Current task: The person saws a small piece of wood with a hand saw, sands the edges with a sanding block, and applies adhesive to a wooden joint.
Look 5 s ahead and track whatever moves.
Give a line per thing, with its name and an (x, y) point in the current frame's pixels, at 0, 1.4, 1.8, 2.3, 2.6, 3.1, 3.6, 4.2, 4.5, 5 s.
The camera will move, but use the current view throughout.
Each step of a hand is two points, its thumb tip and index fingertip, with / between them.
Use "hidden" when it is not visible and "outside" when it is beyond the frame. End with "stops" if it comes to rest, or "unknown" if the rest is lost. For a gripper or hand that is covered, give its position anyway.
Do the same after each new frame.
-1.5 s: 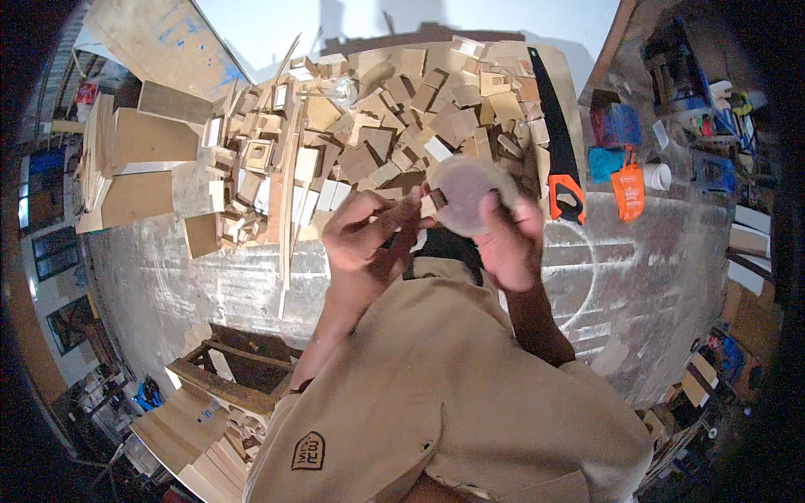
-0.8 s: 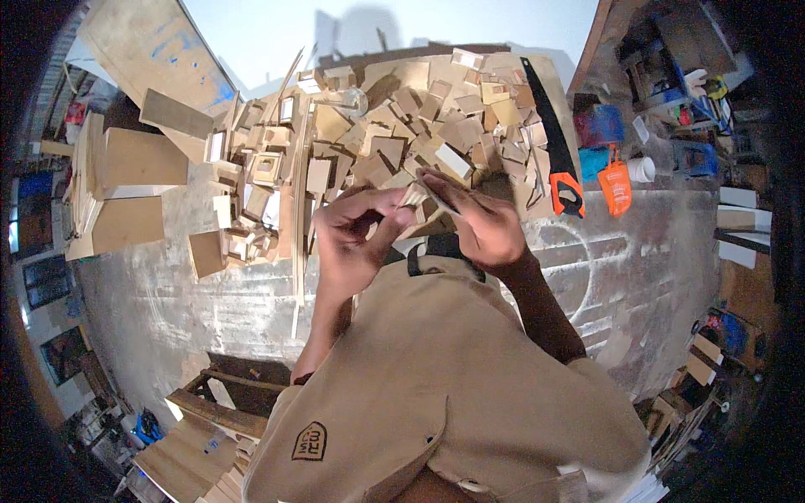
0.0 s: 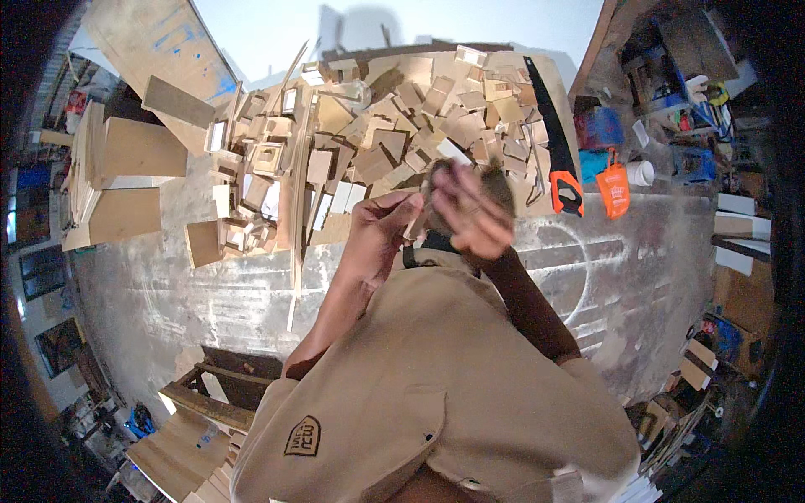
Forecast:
small rectangular plywood block: (416, 216) (454, 206) (460, 200) (445, 185) (454, 184) (471, 205) (484, 190) (441, 164) (444, 162) (448, 159)
round sanding disc: (448, 192) (478, 188) (498, 178) (530, 191) (514, 211) (493, 201) (499, 180) (525, 177) (468, 161) (492, 167)
left hand: (417, 197)/(428, 199) (455, 212)/(443, 195) (456, 210)/(436, 190) (451, 196)/(430, 181) (458, 195)/(446, 180) (471, 214)/(471, 195) (489, 196)/(477, 183) (448, 171)/(440, 150) (453, 173)/(455, 155) (443, 165)/(454, 189)
right hand: (459, 196)/(442, 174) (491, 219)/(488, 171) (509, 205)/(499, 169) (531, 208)/(521, 191) (522, 223)/(512, 204) (504, 225)/(498, 187) (507, 215)/(508, 165) (537, 208)/(524, 164) (491, 200)/(482, 151) (505, 206)/(498, 159)

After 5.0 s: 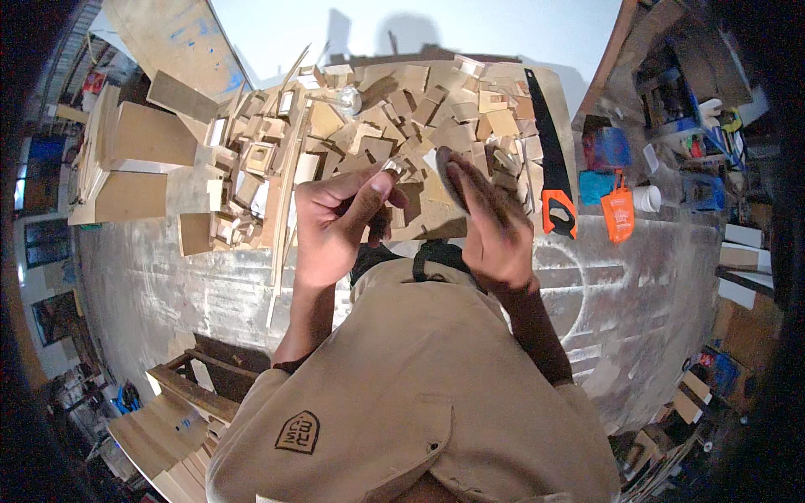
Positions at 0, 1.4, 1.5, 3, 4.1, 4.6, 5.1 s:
small rectangular plywood block: (391, 167) (429, 186) (441, 190) (447, 202) (391, 182) (398, 209) (389, 162)
round sanding disc: (452, 179) (494, 184) (495, 184) (474, 203) (444, 172) (397, 170) (407, 193)
left hand: (383, 174)/(399, 199) (437, 194)/(412, 182) (448, 202)/(424, 186) (443, 219)/(440, 216) (389, 176)/(399, 181) (387, 193)/(402, 187) (387, 173)/(393, 166)
right hand: (467, 221)/(455, 170) (492, 211)/(488, 167) (494, 207)/(488, 160) (492, 206)/(475, 174) (453, 189)/(436, 160) (427, 190)/(391, 165) (441, 206)/(399, 182)

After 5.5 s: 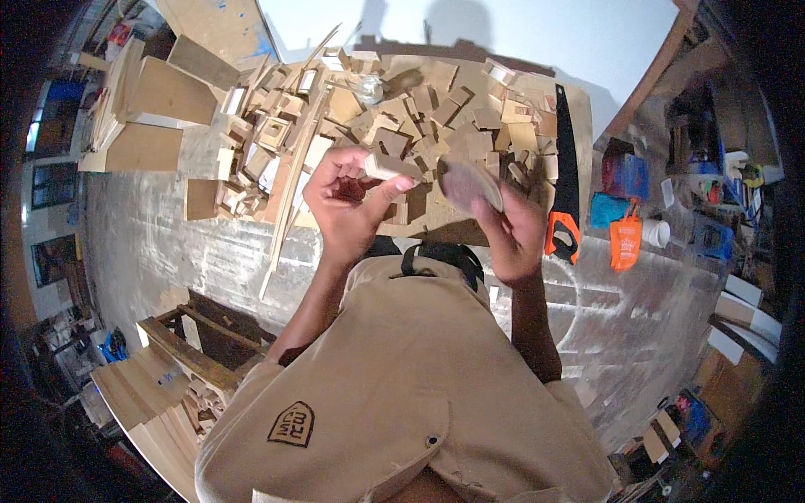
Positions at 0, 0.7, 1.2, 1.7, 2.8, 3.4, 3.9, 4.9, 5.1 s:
small rectangular plywood block: (394, 169) (396, 162) (414, 167) (405, 170) (423, 213) (407, 228) (377, 199) (385, 214) (378, 216)
round sanding disc: (470, 186) (462, 172) (437, 153) (433, 166) (447, 194) (457, 196) (454, 222) (413, 214) (412, 202)
left hand: (408, 185)/(379, 161) (406, 172)/(397, 155) (420, 182)/(419, 159) (416, 187)/(413, 173) (422, 232)/(415, 238) (396, 207)/(412, 234) (386, 206)/(393, 207) (397, 224)/(396, 212) (381, 228)/(379, 207)
right hand: (471, 205)/(463, 176) (474, 178)/(468, 153) (439, 183)/(430, 144) (448, 183)/(439, 151) (474, 227)/(453, 193) (455, 228)/(439, 207) (457, 246)/(451, 217) (438, 238)/(419, 208) (431, 236)/(406, 204)

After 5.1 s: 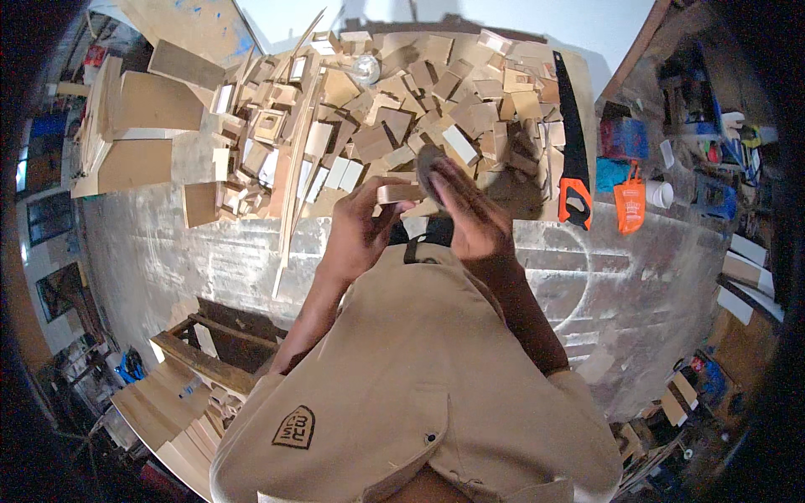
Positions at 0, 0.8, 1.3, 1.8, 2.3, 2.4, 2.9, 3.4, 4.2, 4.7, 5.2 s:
small rectangular plywood block: (400, 194) (277, 178) (269, 159) (270, 164) (274, 162) (272, 164) (275, 167) (273, 170) (270, 130) (298, 127) (312, 135)
round sanding disc: (434, 176) (477, 161) hidden hidden hidden hidden (478, 155) stops
thin glue applicator stick: hidden hidden (376, 65) (385, 71) (377, 67) (374, 68) (378, 74) (374, 73) (337, 96) (386, 106) (441, 116)
left hand: (404, 206)/(400, 184) (282, 175)/(292, 167) (275, 161)/(280, 158) (275, 166)/(280, 167) (278, 163)/(284, 163) (278, 164)/(284, 164) (279, 171)/(284, 168) (277, 174)/(278, 157) (260, 139)/(286, 113) (296, 143)/(295, 112) (305, 143)/(321, 112)
right hand: (456, 211)/(430, 179) (492, 148)/(511, 136) (381, 62)/(383, 54) (393, 72)/(393, 68) (382, 66)/(384, 62) (382, 67)/(384, 64) (383, 76)/(383, 72) (380, 72)/(382, 68) (354, 81)/(350, 83) (404, 101)/(395, 94) (452, 122)/(450, 109)

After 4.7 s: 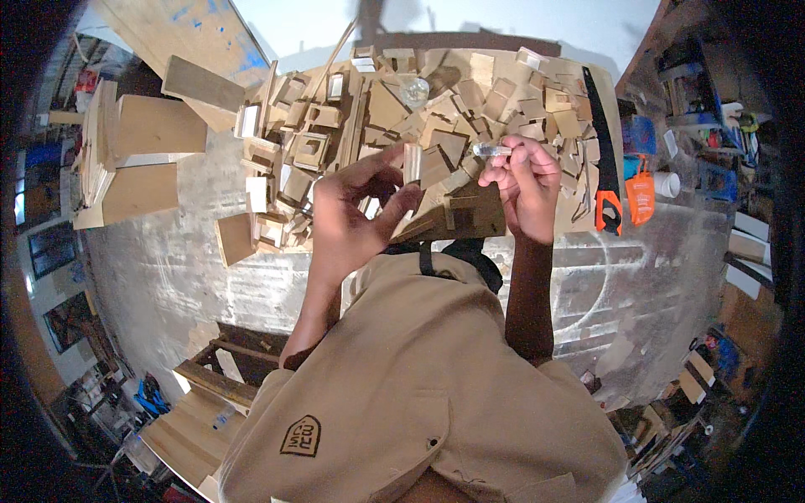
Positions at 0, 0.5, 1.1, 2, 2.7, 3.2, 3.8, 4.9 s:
small rectangular plywood block: (413, 172) (437, 185) (472, 205) (495, 206) (487, 193) (490, 201) (487, 223) (473, 241)
thin glue applicator stick: (496, 151) (553, 168) (532, 194) (534, 183) (529, 216) (540, 227) (524, 257) (505, 271)
left hand: (414, 191)/(405, 154) (434, 195)/(440, 157) (460, 216)/(481, 187) (485, 218)/(504, 197) (480, 203)/(493, 172) (485, 210)/(499, 179) (483, 233)/(496, 201) (477, 258)/(470, 231)
right hand: (517, 149)/(502, 138) (566, 176)/(557, 159) (557, 199)/(553, 183) (573, 186)/(563, 171) (560, 211)/(552, 201) (562, 231)/(572, 217) (549, 263)/(555, 248) (528, 276)/(538, 266)

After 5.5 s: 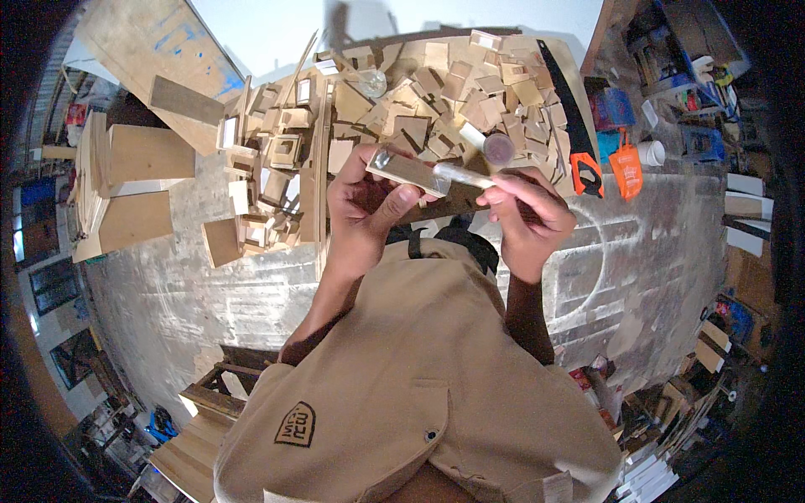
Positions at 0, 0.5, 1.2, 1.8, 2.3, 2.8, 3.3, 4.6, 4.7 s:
small rectangular plywood block: (410, 171) (412, 173) (429, 214) (398, 216) (408, 211) (413, 194) (415, 184) (390, 133) (391, 135)
thin glue applicator stick: (467, 177) (469, 198) (456, 164) (456, 177) (435, 146) (432, 140) (451, 140) (428, 143) (423, 148)
left hand: (415, 184)/(405, 158) (420, 186)/(404, 155) (408, 217)/(437, 197) (372, 215)/(420, 207) (378, 211)/(426, 206) (385, 196)/(423, 189) (396, 185)/(433, 175) (380, 143)/(396, 124) (380, 144)/(397, 126)
right hand: (486, 196)/(496, 178) (499, 195)/(498, 183) (491, 163)/(490, 147) (476, 157)/(471, 147) (463, 134)/(457, 126) (462, 127)/(455, 116) (466, 119)/(461, 110) (454, 144)/(451, 130) (450, 148)/(448, 134)

